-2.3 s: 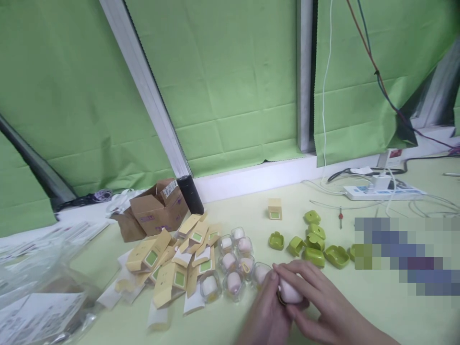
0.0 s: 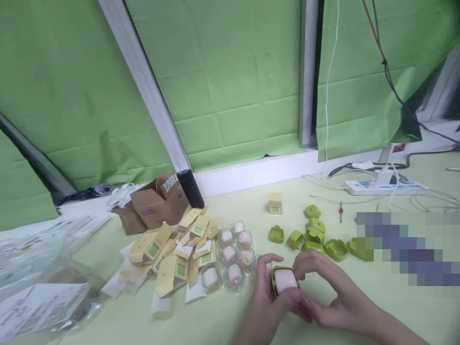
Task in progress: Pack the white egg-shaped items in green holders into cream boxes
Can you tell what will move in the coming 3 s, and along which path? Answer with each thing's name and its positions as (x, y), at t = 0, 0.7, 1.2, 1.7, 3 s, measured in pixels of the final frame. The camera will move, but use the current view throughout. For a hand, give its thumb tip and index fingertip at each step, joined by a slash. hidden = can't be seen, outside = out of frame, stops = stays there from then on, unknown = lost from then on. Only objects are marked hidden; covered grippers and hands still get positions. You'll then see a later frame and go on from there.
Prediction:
green holder: (275, 283) (287, 308) (284, 325) (285, 323) hidden
clear plastic cup: hidden (276, 331) (277, 344) hidden hidden
cream box with green label: (198, 228) (198, 228) (198, 228) (197, 231) (282, 271)
left hand: (298, 289)/(283, 268) (292, 340)/(264, 286) (225, 267)/(220, 252) (197, 227)/(193, 220) (279, 271)/(281, 256)
right hand: (301, 291)/(297, 285) (298, 324)/(272, 296) (298, 344)/(263, 318) (292, 344)/(266, 322) (296, 241)/(286, 244)

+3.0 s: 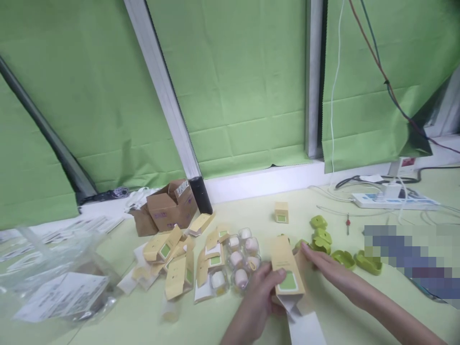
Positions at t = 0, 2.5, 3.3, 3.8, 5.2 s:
cream box with green label: (289, 274) (291, 323) (300, 222) (298, 218) (298, 218)
white egg-shaped item: (241, 277) (241, 277) (241, 277) (261, 290) (316, 272)
clear plastic cup: (241, 282) (241, 282) (241, 282) (262, 296) (253, 297)
left hand: (286, 273)/(288, 261) outside/(270, 296) (258, 318)/(249, 289) (252, 307)/(261, 277) (286, 246)/(281, 236)
right hand: (303, 247)/(292, 251) (281, 296)/(279, 299) (294, 219)/(295, 208) (276, 275)/(265, 277) (300, 251)/(296, 252)

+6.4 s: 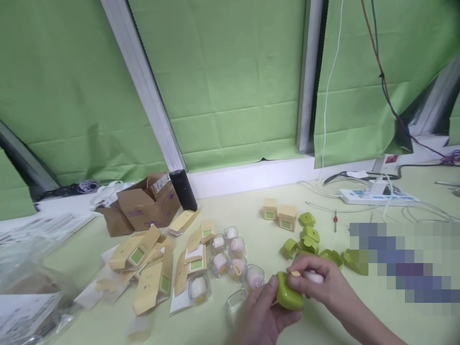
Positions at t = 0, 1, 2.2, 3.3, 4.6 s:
green holder: (289, 292) (278, 279) (282, 287) (281, 288) hidden
white egg-shaped item: (313, 278) (314, 299) (312, 296) (290, 278) hidden
left hand: (278, 276)/(290, 281) (266, 271)/(278, 277) (277, 301)/(275, 294) (273, 274)/(286, 275) (280, 292)/(283, 293)
right hand: (287, 279)/(291, 279) (292, 292)/(288, 298) (290, 312)/(279, 267) (290, 288)/(281, 268) (290, 308)/(265, 289)

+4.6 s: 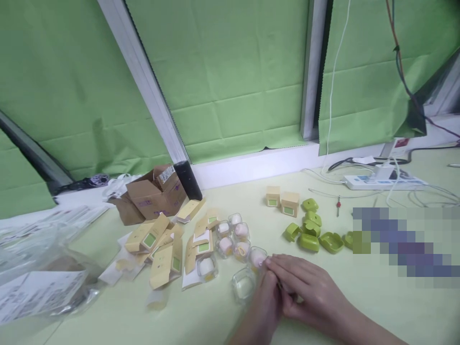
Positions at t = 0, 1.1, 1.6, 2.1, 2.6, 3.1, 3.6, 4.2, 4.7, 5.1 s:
green holder: hidden (280, 278) (280, 274) (266, 273) (272, 283) (274, 285) (273, 280) (279, 304) (278, 318) (279, 326)
white egg-shaped item: hidden (292, 284) (284, 265) (273, 267) (280, 279) (283, 281) (282, 274) hidden hidden hidden
clear plastic cup: (244, 285) (244, 285) (244, 285) (244, 285) (244, 285) (244, 285) (244, 285) (272, 328) (272, 336) (273, 341)
left hand: (280, 268)/(283, 269) (281, 269)/(284, 267) (275, 259)/(276, 253) (281, 264)/(274, 258) (300, 283)/(283, 271) (302, 291)/(287, 275) (290, 293)/(269, 250) (287, 337)/(270, 301) (282, 337)/(271, 305) (292, 337)/(274, 306)
right hand: (289, 281)/(266, 265) (284, 283)/(279, 279) (290, 278)/(283, 253) (288, 270)/(283, 264) (298, 285)/(291, 287) (299, 287)/(295, 287) (286, 290)/(278, 261) (282, 320)/(264, 290) (284, 331)/(261, 312) (287, 344)/(261, 320)

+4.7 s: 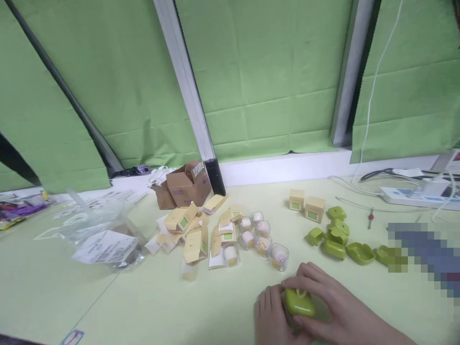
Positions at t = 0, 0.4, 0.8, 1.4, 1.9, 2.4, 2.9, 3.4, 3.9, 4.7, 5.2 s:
green holder: (299, 303) (299, 310) (299, 310) (331, 256) (328, 251) (330, 247) (331, 245) (319, 238) hidden hidden hidden
white egg-shaped item: hidden hidden hidden (323, 261) (332, 264) (335, 262) (335, 261) hidden hidden hidden hidden
clear plastic cup: (292, 318) (292, 324) (293, 322) (322, 264) (333, 267) (335, 266) (335, 265) (312, 237) hidden hidden hidden
cream box with green label: (195, 245) (195, 245) (196, 238) (267, 236) (269, 235) (280, 242) (274, 237) (324, 279) (316, 280) (279, 243) (292, 249)
left hand: (299, 325)/(289, 296) (309, 329)/(292, 299) (203, 242)/(189, 237) (271, 240)/(254, 218) (284, 243)/(251, 223) (294, 252)/(251, 228) (292, 247)/(245, 226) (325, 319)/(307, 262) (312, 302)/(303, 254) (276, 246)/(278, 229) (289, 253)/(287, 245)
right hand: (305, 315)/(283, 294) (306, 327)/(282, 302) (307, 325)/(281, 301) (326, 250)/(311, 244) (326, 251)/(312, 249) (328, 241)/(319, 242) (326, 246)/(315, 245) (321, 233)/(315, 227) (315, 238)/(309, 243) (323, 331)/(299, 277) (308, 279)/(295, 272)

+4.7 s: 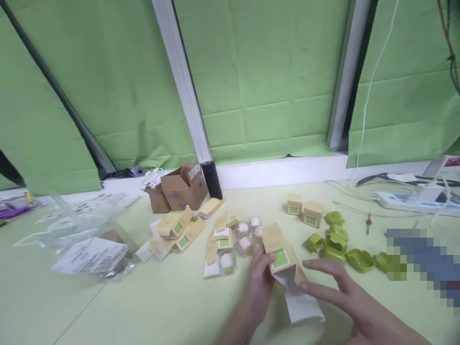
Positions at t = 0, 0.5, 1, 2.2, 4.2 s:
cream box with green label: (279, 252) (292, 258) (295, 258) (281, 210) (281, 208)
white egg-shaped item: (278, 263) (278, 263) (278, 263) (278, 263) (347, 239)
left hand: (276, 255)/(277, 236) (290, 263)/(287, 254) (290, 264)/(288, 255) (285, 217)/(273, 201) (323, 239)/(319, 242)
right hand: outside/(300, 290) (310, 292)/(296, 283) (310, 285)/(305, 266) (315, 247)/(311, 248) (336, 226)/(331, 220)

